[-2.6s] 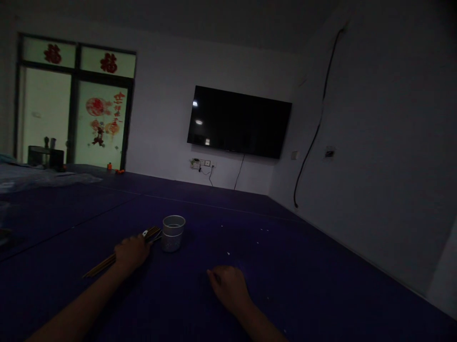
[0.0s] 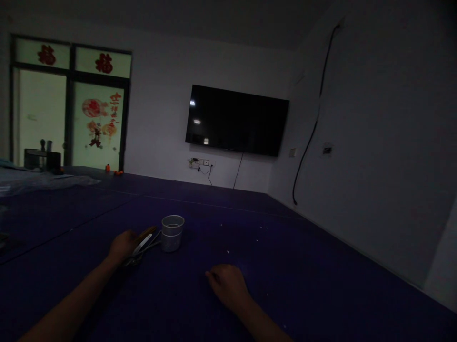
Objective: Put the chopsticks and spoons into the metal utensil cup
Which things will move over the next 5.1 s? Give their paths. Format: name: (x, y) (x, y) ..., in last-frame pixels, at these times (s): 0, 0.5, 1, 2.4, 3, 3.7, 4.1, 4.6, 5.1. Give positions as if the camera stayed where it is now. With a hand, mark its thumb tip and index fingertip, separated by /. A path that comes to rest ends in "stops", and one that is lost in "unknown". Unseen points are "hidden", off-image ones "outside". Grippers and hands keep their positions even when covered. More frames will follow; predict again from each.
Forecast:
bundle of wooden chopsticks: (130, 245) (126, 249) (124, 251) (122, 249) (122, 249) (123, 248) (124, 248) (124, 243) (134, 221)
left hand: (141, 237)/(139, 244) (139, 239)/(140, 240) (138, 240)/(139, 242) (134, 242)/(138, 241) (133, 243)/(138, 241) (137, 243)/(140, 241) (138, 243)/(140, 242) (137, 238)/(138, 234) (137, 220)/(143, 209)

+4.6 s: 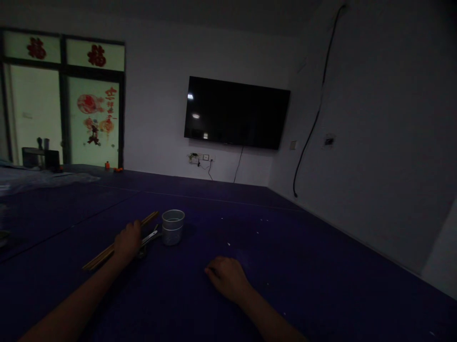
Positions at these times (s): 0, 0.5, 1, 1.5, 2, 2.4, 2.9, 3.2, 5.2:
bundle of wooden chopsticks: (126, 238) (135, 217) (200, 230) (205, 251) (204, 261) stops
left hand: (138, 233)/(140, 229) (137, 216)/(143, 205) (202, 232)/(199, 214) (211, 240)/(209, 240) (212, 255)/(212, 246) (205, 258)/(209, 241) (201, 255)/(209, 250) (204, 255)/(203, 256) (204, 257)/(208, 259)
right hand: (207, 270)/(206, 273) (207, 270)/(206, 273) (200, 273)/(205, 248) (205, 259)/(201, 270) (202, 268)/(198, 269) (203, 266)/(200, 273) (209, 264)/(208, 267) (209, 267)/(205, 261) (205, 273)/(201, 262)

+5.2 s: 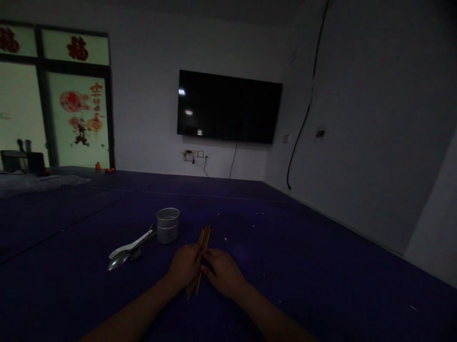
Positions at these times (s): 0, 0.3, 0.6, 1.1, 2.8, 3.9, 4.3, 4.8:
right hand: (203, 268)/(198, 258) (203, 268)/(198, 257) (203, 269)/(198, 257) (203, 269)/(198, 258) (207, 262)/(201, 252) (209, 260)/(203, 256) (207, 262)/(203, 252) (206, 264)/(202, 252)

